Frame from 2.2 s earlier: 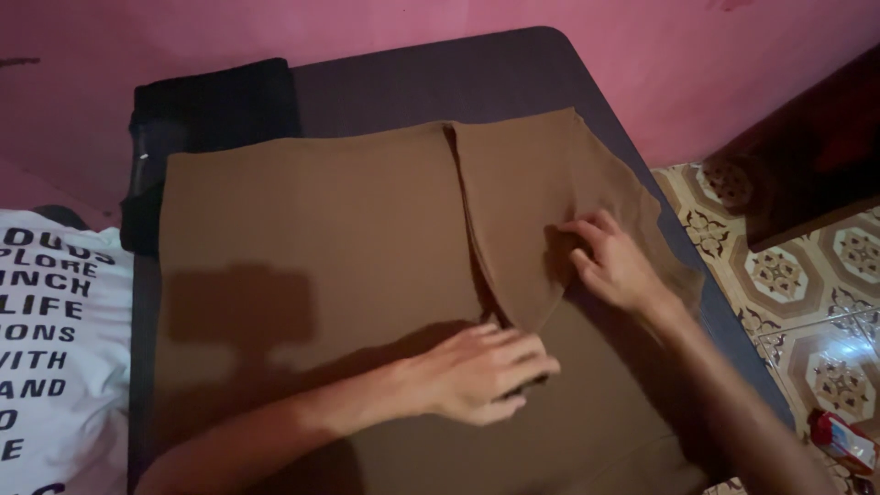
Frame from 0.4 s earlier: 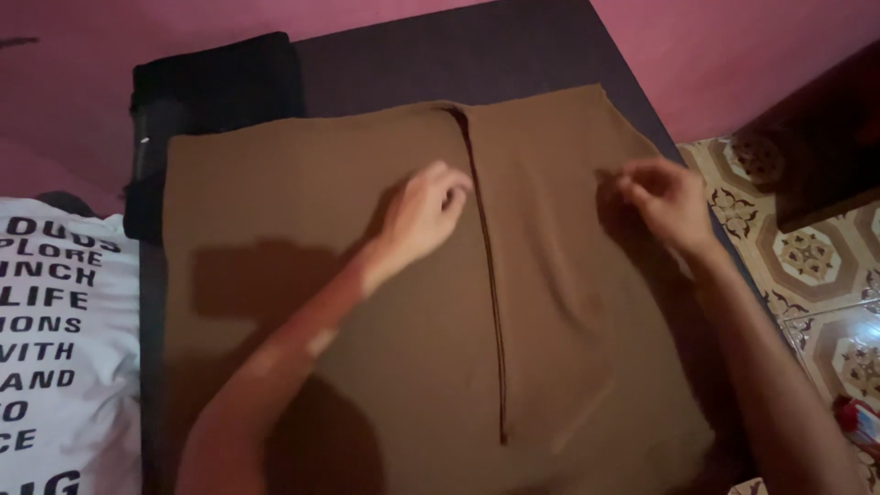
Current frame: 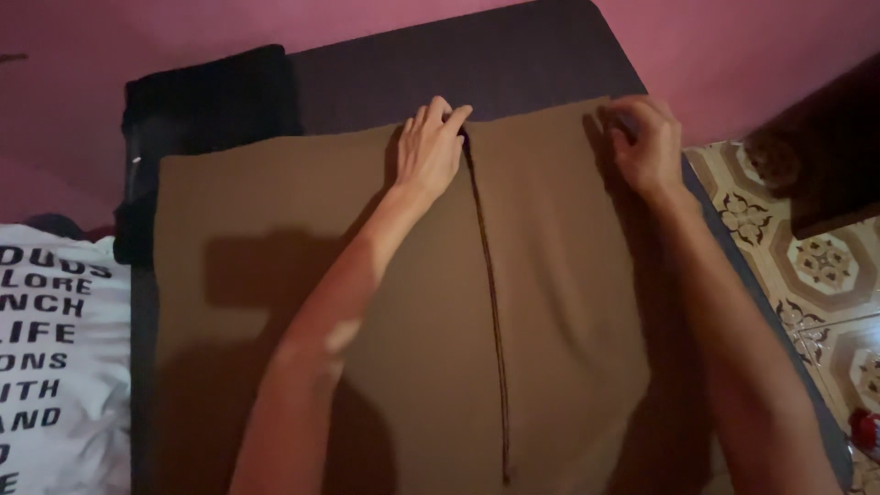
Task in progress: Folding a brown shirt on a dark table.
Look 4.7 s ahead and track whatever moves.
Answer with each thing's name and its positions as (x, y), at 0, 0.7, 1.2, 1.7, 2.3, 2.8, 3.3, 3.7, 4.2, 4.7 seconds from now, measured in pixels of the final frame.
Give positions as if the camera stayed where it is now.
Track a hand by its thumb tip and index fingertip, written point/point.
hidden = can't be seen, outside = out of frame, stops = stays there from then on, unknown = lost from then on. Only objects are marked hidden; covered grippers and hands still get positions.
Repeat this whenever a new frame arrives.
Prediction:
brown long-sleeved shirt: (433, 323) (417, 322) (428, 322) (428, 324) (425, 326) (425, 323) (427, 317) (430, 310) stops
left hand: (455, 137)/(465, 112) (445, 127)/(455, 116) (450, 131)/(453, 117) (438, 123)/(438, 109) (430, 126)/(446, 110) (459, 122)/(441, 111) (472, 129)/(444, 95) (539, 153)/(509, 110) (540, 152)/(515, 104) (255, 131)/(258, 101)
right hand: (611, 132)/(608, 105) (614, 137)/(616, 136) (557, 325)/(568, 290) (534, 476)/(527, 437) (529, 486)/(526, 467) (563, 428)/(563, 389) (580, 375)/(577, 355) (583, 141)/(589, 117) (538, 123)/(561, 90) (529, 133)/(525, 118)

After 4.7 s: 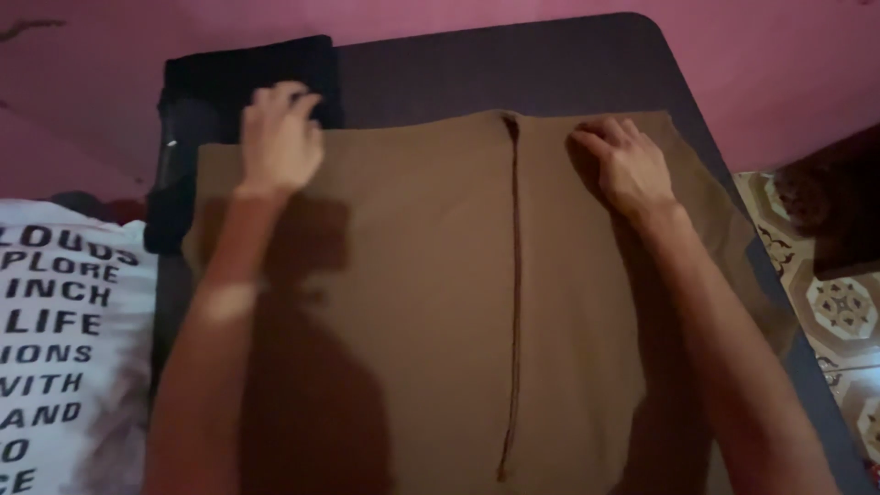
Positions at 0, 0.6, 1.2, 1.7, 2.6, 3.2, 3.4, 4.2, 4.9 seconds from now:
brown long-sleeved shirt: (467, 316) (474, 292) (466, 275) (455, 287) (463, 319) (459, 321) (454, 327) (444, 342) (442, 327)
left hand: (306, 127)/(312, 98) (228, 110)/(232, 102) (225, 98)/(223, 83) (401, 202)/(380, 171) (413, 311)/(371, 252) (317, 360)/(267, 308) (320, 397)/(271, 340) (456, 430)/(426, 361) unknown
right hand: (580, 152)/(576, 136) (564, 152)/(583, 124) (553, 129)/(575, 101) (523, 206)/(540, 170) (527, 274)/(535, 242) (534, 291)/(548, 247) (544, 321)/(560, 279) (566, 368)/(586, 306) (551, 382)/(587, 311)

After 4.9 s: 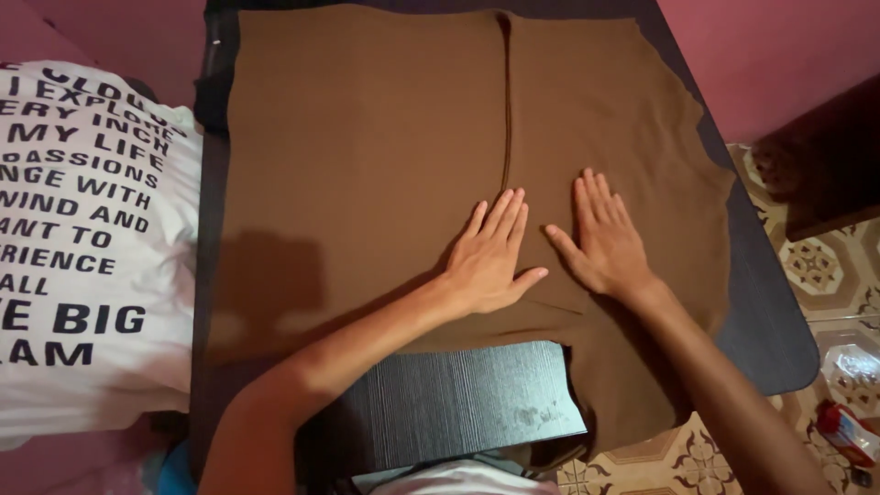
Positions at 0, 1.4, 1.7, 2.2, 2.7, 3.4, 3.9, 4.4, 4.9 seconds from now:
brown long-sleeved shirt: (461, 190) (470, 186) (473, 189) (467, 191) (474, 196) (475, 197) (479, 194) (478, 187) (482, 183)
right hand: (547, 230)/(581, 181) (570, 123)/(596, 88) (562, 137)/(577, 90) (588, 104)/(633, 86) (585, 88)/(618, 68) (583, 49)/(600, 21) (619, 35)/(653, 18) (560, 65)/(579, 35) (561, 61)/(581, 36)

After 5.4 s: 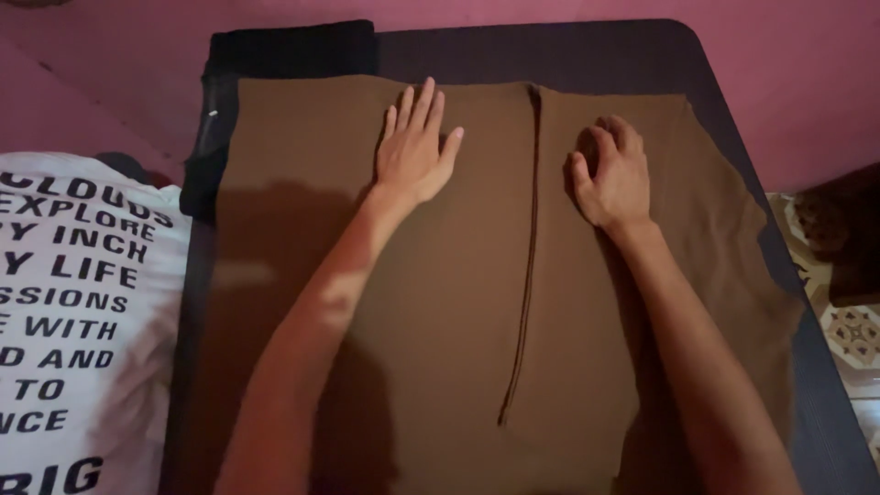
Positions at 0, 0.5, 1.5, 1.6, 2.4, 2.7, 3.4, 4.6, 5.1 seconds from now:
brown long-sleeved shirt: (484, 282) (495, 285) (485, 302) (483, 302) (473, 321) (468, 326) (501, 350) (483, 349) (483, 334)
left hand: (457, 132)/(436, 95) (380, 181)/(339, 141) (402, 300)/(380, 240) (402, 298)/(380, 240) (407, 304)/(403, 262) (529, 394)/(546, 363) outside (653, 419)/(650, 402) outside
right hand: (576, 158)/(590, 132) (579, 160)/(592, 157) (576, 298)/(603, 249) (580, 296)/(606, 252) (728, 433)/(733, 415) outside outside (707, 490)/(773, 417) (703, 439)/(702, 421)

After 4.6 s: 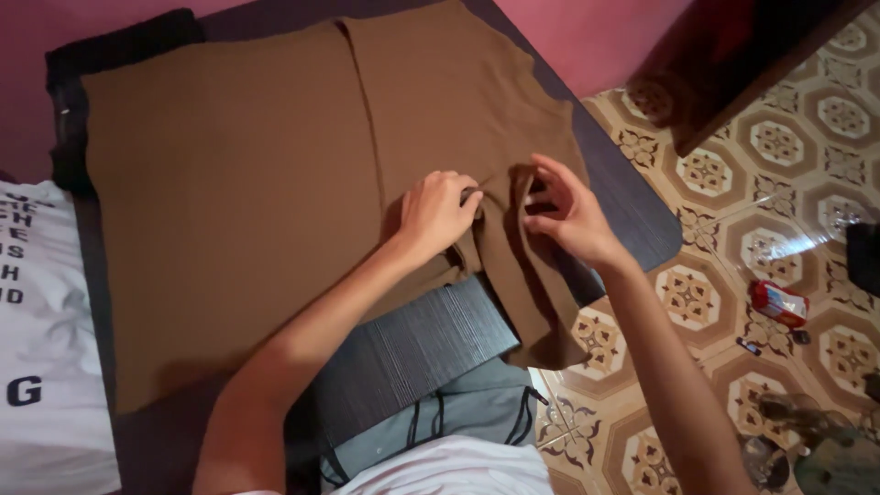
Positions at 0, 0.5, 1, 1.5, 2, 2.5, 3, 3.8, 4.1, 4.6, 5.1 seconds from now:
brown long-sleeved shirt: (337, 193) (342, 191) (335, 186) (329, 177) (333, 176) (335, 171) (338, 181) (334, 176) (329, 171) (324, 183) (337, 186)
left hand: (474, 197)/(475, 192) (505, 281)/(507, 261) (462, 177)/(467, 166) (465, 177)/(472, 141) (422, 137)/(458, 95) (417, 40)/(415, 26) (395, 15)/outside (405, 113)/(391, 80) (463, 248)/(460, 223) (466, 282)/(456, 278) (469, 119)/(492, 99)
right hand: (525, 228)/(538, 157) (527, 209)/(518, 195) (532, 199)/(503, 152) (506, 149)/(493, 132) (476, 96)/(474, 100) (461, 45)/(472, 54) (445, 15)/outside (489, 107)/(497, 106) (532, 182)/(545, 174) (553, 203)/(563, 196) (551, 216)/(557, 194)

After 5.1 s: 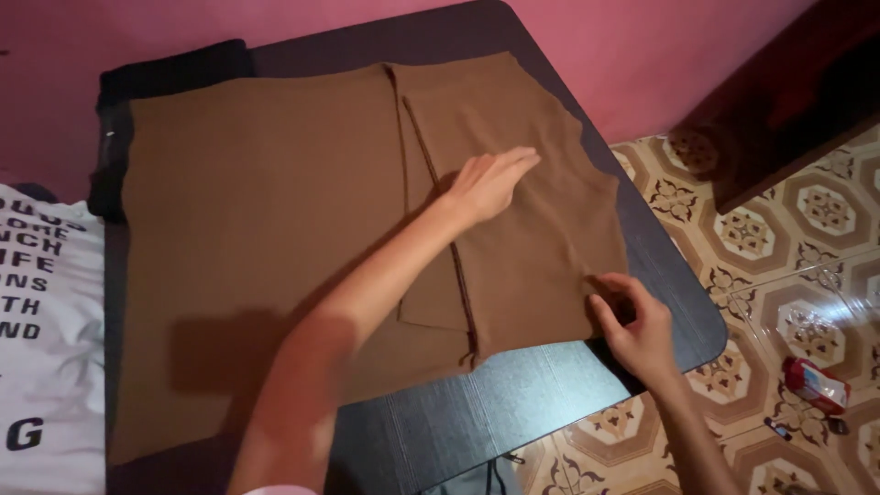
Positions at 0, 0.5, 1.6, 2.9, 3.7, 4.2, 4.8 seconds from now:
brown long-sleeved shirt: (369, 234) (367, 232) (350, 233) (363, 232) (364, 226) (364, 228) (363, 234)
left hand: (511, 178)/(538, 161) (479, 156)/(504, 119) (479, 368)/(470, 360) (505, 141)/(468, 112) (470, 117)/(436, 81) (346, 203)/(308, 157) (248, 283)/(207, 243)
right hand: (589, 301)/(598, 279) (588, 308)/(585, 287) (604, 307)/(610, 293) (500, 305)/(515, 248) (506, 307)/(521, 244) (484, 248)/(489, 201) (438, 198)/(446, 168)

